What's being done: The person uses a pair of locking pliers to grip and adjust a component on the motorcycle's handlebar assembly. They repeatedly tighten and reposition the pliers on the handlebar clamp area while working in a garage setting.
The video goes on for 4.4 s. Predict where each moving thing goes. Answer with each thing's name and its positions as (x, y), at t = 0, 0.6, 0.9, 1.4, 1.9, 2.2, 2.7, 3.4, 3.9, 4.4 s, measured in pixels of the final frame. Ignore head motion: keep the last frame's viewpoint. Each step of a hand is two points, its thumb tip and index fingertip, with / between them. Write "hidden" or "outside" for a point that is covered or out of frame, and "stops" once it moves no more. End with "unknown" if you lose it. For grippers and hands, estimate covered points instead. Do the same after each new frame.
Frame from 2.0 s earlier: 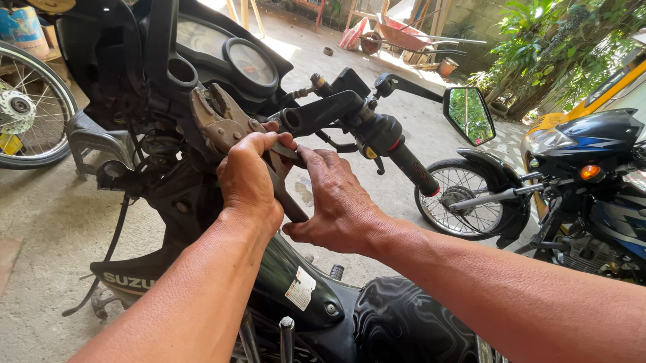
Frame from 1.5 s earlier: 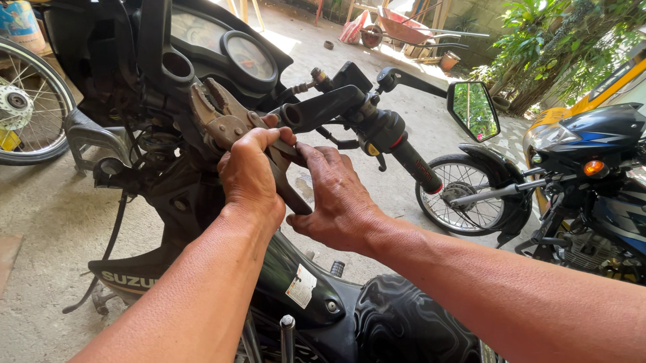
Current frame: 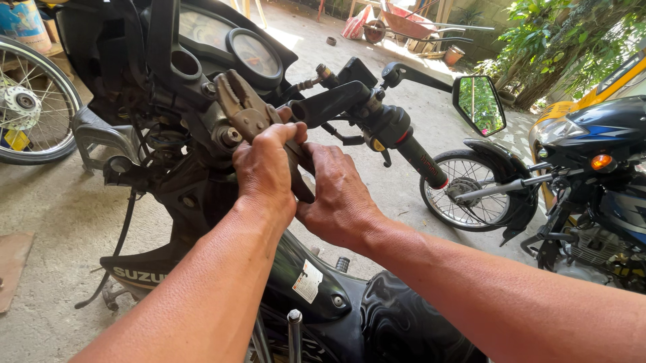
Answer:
rusty locking pliers: (260, 129) (291, 182) (289, 182) (275, 172) (260, 170) (252, 169) (249, 167) (248, 161) (239, 149) (228, 151)
left hand: (287, 128)/(287, 113) (307, 154)/(314, 159) (303, 155)/(315, 164) (297, 152)/(316, 168) (289, 153)/(298, 167) (288, 148)/(298, 170) (284, 147)/(294, 169) (290, 146)/(296, 169) (246, 136)/(260, 197) (238, 142)/(249, 186)
right hand: (292, 199)/(301, 151) (271, 239)/(313, 196) (256, 234)/(302, 202) (240, 223)/(298, 197) (209, 194)/(277, 192) (196, 184)/(276, 188) (182, 181)/(252, 176) (178, 164)/(217, 170) (197, 171)/(203, 210) (205, 170)/(216, 194)

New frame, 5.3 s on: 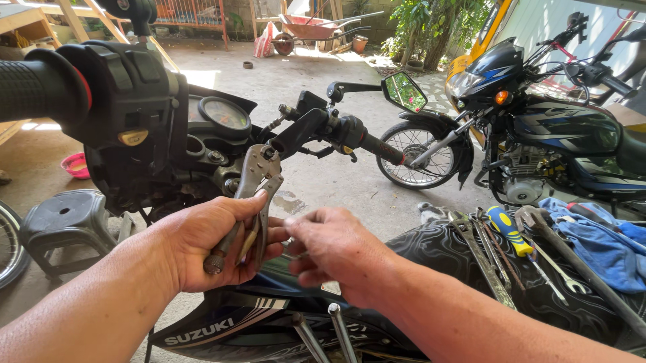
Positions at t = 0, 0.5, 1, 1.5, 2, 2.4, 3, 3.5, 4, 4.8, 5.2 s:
rusty locking pliers: (252, 200) (252, 200) (250, 199) (267, 168) (274, 151) (288, 165) (294, 192) (296, 191) (294, 175) (294, 166) (295, 174)
left hand: (261, 195)/(281, 224) (261, 196)/(280, 220) (260, 195)/(274, 221) (278, 163)/(296, 179) (299, 152)/(306, 155) (323, 188)/(319, 170) (327, 212)/(325, 196) (319, 213)/(326, 211) (323, 188)/(323, 190) (331, 179)/(329, 181) (328, 190)/(330, 190)
right hand: (290, 220)/(288, 238) (270, 237)/(262, 261) (260, 249)/(255, 268) (266, 230)/(248, 252) (309, 209)/(293, 229) (324, 227)/(313, 252) (344, 241)/(340, 252) (372, 227)/(370, 237) (310, 250)/(314, 262) (344, 229)/(331, 271) (342, 230)/(338, 276)

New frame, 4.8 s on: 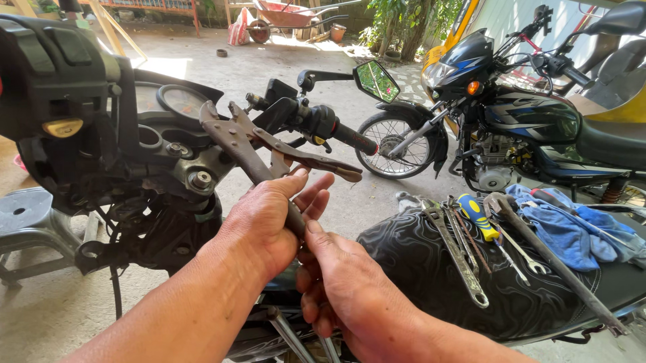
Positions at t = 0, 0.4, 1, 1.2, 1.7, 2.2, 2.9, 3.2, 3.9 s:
rusty locking pliers: (264, 159) (266, 167) (256, 172) (260, 177) (258, 186) (250, 186) (248, 192) (246, 192) (240, 193)
left hand: (304, 172)/(303, 174) (302, 183)/(304, 183) (299, 184)/(300, 181) (294, 194)/(296, 192) (282, 204)/(291, 202) (274, 204)/(284, 205) (267, 200)/(276, 205) (268, 198)/(275, 205) (257, 190)/(265, 206)
right hand: (316, 222)/(304, 266) (315, 224)/(311, 271) (304, 211)/(315, 250) (327, 209)/(332, 217) (304, 201)/(311, 210) (294, 207)/(306, 215) (285, 224)/(293, 229) (275, 232)/(282, 232) (258, 234)/(263, 238)

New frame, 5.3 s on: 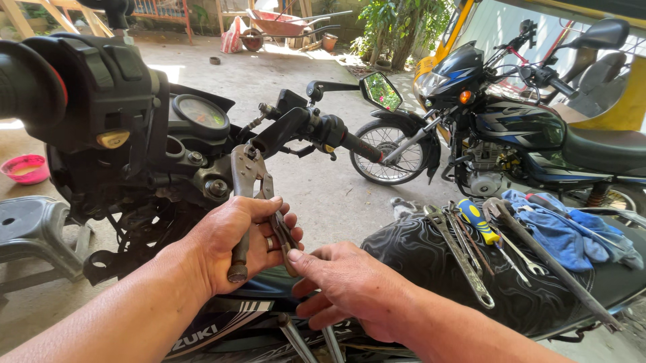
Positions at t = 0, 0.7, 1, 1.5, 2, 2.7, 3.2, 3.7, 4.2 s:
rusty locking pliers: (254, 202) (250, 204) (252, 204) (246, 200) (250, 195) (247, 197) (240, 197) stops
left hand: (277, 200)/(284, 208) (275, 199)/(284, 210) (280, 185)/(289, 208) (284, 191)/(280, 206) (276, 171)/(293, 203) (289, 186)/(281, 201) (289, 181)/(275, 203) (288, 186)/(272, 203) (271, 192)/(277, 206)
right hand: (286, 249)/(290, 276) (223, 274)/(290, 232) (221, 277)/(275, 250) (218, 276)/(272, 255) (231, 289)/(261, 282) (220, 283)/(243, 285) (209, 283)/(254, 297) (210, 288)/(244, 297) (219, 254)/(260, 280)

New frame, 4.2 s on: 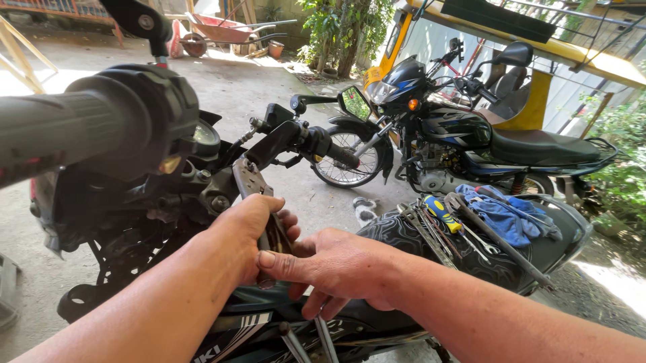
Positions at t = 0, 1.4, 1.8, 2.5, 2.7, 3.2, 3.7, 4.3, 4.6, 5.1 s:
rusty locking pliers: (260, 207) (283, 206) (283, 206) (283, 206) (283, 206) (283, 206) (286, 218) (265, 211) stops
dark combination wrench: (436, 233) (436, 233) (439, 248) (439, 235) (412, 211) (337, 223) (289, 219) (276, 220) (274, 224) (272, 226)
left hand: (278, 201)/(286, 215) (440, 211)/(432, 218) (438, 211)/(426, 218) (421, 200)/(405, 202) (405, 192)/(388, 191) (343, 173)/(329, 171) (285, 163)/(277, 155) (264, 192)/(247, 190) (264, 188)/(245, 195) (261, 188)/(245, 195)
right hand: (264, 259)/(283, 283) (422, 217)/(422, 224) (419, 226)/(422, 223) (415, 207)/(422, 209) (398, 195)/(394, 198) (316, 208)/(307, 214) (280, 219)/(269, 216) (249, 201)/(243, 206) (246, 198)/(237, 204) (240, 202)/(235, 210)

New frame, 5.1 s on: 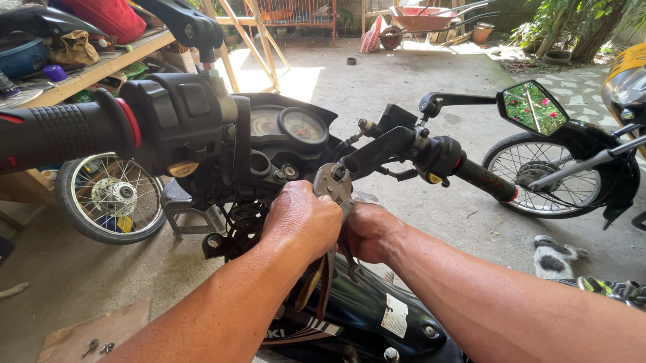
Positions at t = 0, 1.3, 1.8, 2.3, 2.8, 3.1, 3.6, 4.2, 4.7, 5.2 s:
left hand: (325, 201)/(316, 203) (327, 199)/(318, 203) (327, 200)/(318, 203) (329, 200)/(319, 204) (328, 200)/(320, 202) (328, 199)/(319, 201) (329, 200)/(321, 205) (333, 213)/(336, 231) (333, 221)/(336, 235) (346, 273)/(306, 254)
right hand: (327, 205)/(320, 212) (321, 204)/(316, 206) (321, 203)/(316, 204) (333, 203)/(327, 204) (327, 202)/(323, 205) (328, 198)/(325, 201) (337, 228)/(338, 239) (337, 231)/(318, 239) (336, 238)/(322, 242) (336, 238)/(318, 233)

